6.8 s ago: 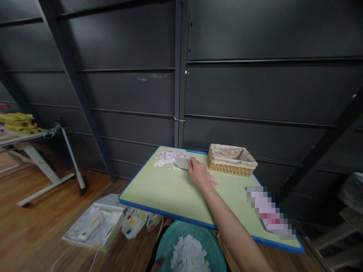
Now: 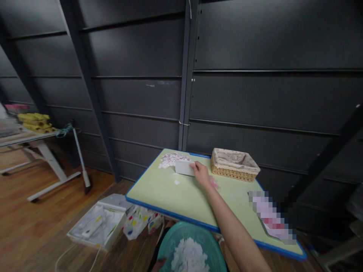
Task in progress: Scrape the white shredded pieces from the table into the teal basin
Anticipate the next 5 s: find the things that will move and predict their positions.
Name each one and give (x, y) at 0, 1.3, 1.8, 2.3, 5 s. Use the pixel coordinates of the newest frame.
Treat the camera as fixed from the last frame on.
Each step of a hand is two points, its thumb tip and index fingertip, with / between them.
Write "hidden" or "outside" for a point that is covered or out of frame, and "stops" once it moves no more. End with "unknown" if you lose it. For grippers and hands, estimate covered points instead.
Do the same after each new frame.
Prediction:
white plastic scraper: (184, 168) (200, 192) (200, 203) (194, 190) (185, 169)
right hand: (192, 165)/(193, 170) (210, 188)/(213, 196) (213, 206)/(210, 210) (205, 192)/(206, 200) (194, 168)/(194, 172)

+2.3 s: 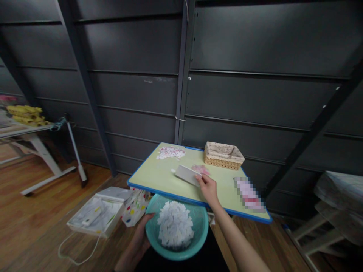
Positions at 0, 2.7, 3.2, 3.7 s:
white plastic scraper: (188, 175) (181, 160) (180, 162) (178, 164)
teal plastic basin: (177, 227) hidden hidden (170, 222)
right hand: (197, 176)/(198, 184) (189, 159)/(188, 162) (188, 159)/(187, 164) (185, 161)/(186, 167)

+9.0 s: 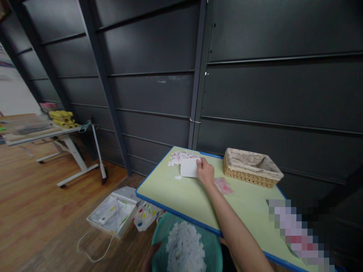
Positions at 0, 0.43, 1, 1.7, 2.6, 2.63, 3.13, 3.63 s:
white plastic scraper: (189, 168) (188, 173) (187, 175) (191, 180) (190, 195) (189, 193) (190, 179) (189, 196)
teal plastic basin: hidden (178, 243) (177, 243) (177, 245) (178, 250) stops
small clump of white shredded pieces: (178, 178) (180, 188) (179, 195) (179, 196) (177, 216) (177, 216) hidden hidden
right hand: (199, 161)/(199, 159) (195, 163)/(193, 165) (192, 165)/(191, 166) (198, 171)/(197, 172) (199, 183)/(199, 185) (199, 182)/(199, 184) (199, 176)/(198, 177) (199, 188)/(198, 189)

